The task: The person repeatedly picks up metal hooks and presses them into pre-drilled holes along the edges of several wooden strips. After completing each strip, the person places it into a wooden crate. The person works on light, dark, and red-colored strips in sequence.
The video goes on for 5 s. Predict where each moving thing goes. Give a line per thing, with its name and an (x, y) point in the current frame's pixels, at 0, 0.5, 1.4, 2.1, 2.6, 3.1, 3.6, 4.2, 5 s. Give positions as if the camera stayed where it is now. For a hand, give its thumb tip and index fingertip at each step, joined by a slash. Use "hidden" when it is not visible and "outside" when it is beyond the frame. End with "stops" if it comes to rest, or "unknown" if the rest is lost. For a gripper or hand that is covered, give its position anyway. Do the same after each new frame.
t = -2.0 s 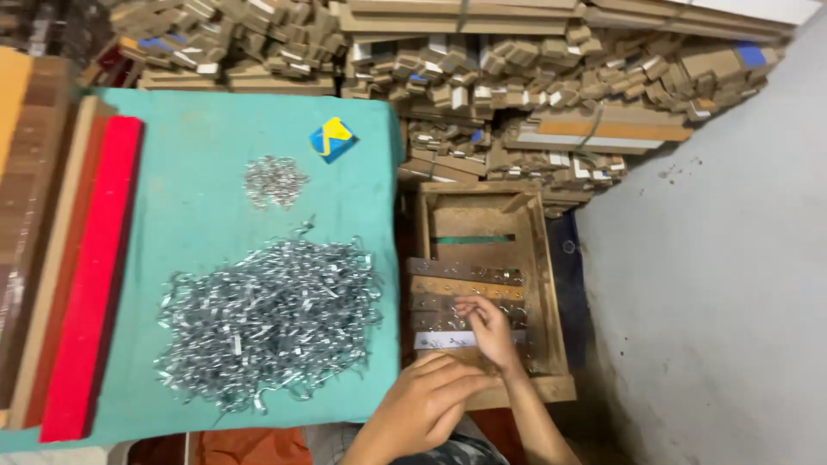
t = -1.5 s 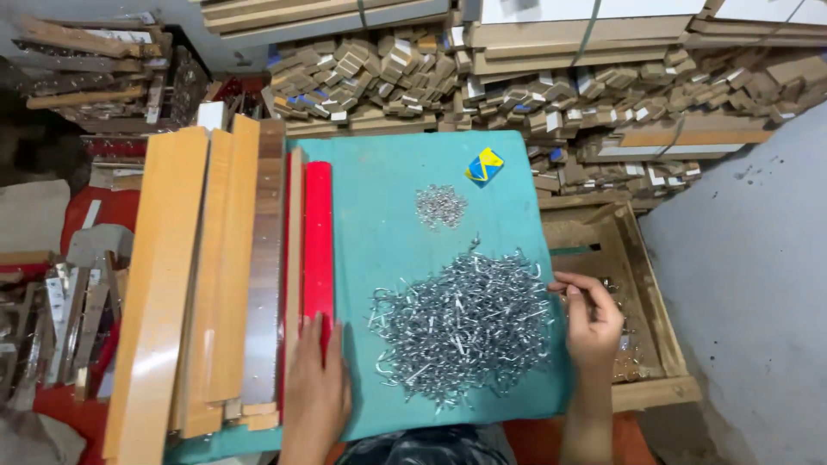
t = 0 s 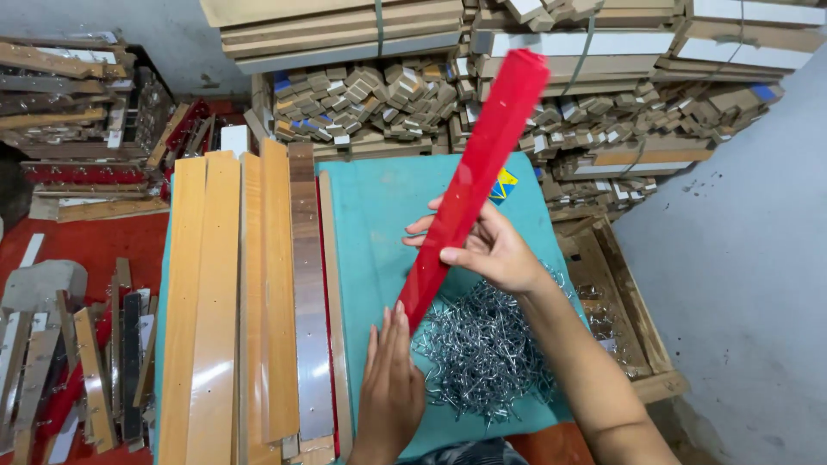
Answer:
red wooden strip: (454, 222) (429, 264) (399, 252) (580, 226) (409, 298) (380, 293) (389, 289) stops
small metal screw hook: hidden hidden hidden hidden hidden hidden hidden (431, 222) (388, 194)
left hand: (409, 361)/(404, 319) (408, 351)/(418, 291) (357, 383)/(399, 349) (353, 349)/(354, 299) (390, 325)/(392, 287) (384, 321)/(365, 287) (404, 340)/(383, 302) (397, 353)/(392, 299) (400, 353)/(393, 300)
right hand: (443, 257)/(433, 212) (440, 308)/(417, 274) (455, 219)/(434, 201) (641, 193)/(685, 157) (444, 352)/(417, 346) (439, 321)/(430, 313) (451, 234)/(444, 225) (431, 219)/(429, 218) (386, 198)/(390, 199)

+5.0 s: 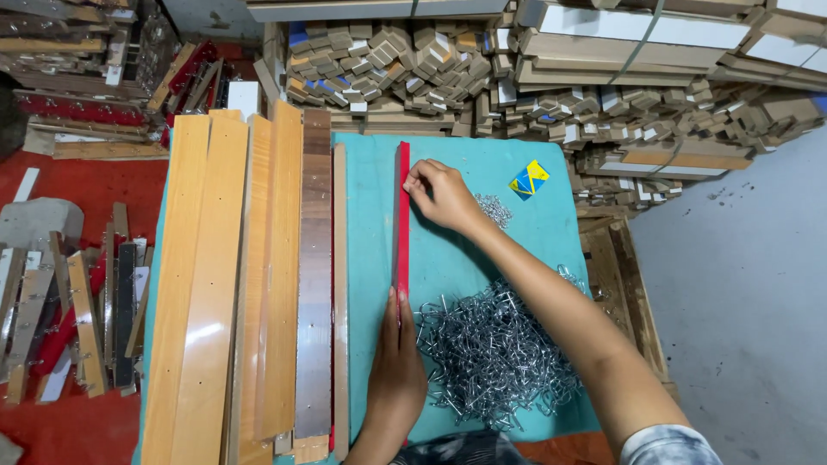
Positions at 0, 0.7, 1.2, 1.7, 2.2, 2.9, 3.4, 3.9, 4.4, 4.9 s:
right hand: (408, 184)/(411, 186) (406, 212)/(413, 174) (424, 185)/(417, 185) (412, 193)/(417, 193) (402, 190)/(425, 201) (429, 189)/(413, 186) (409, 189)/(414, 199) (436, 189)/(421, 185) (411, 187)/(418, 209) (424, 194)/(426, 194)

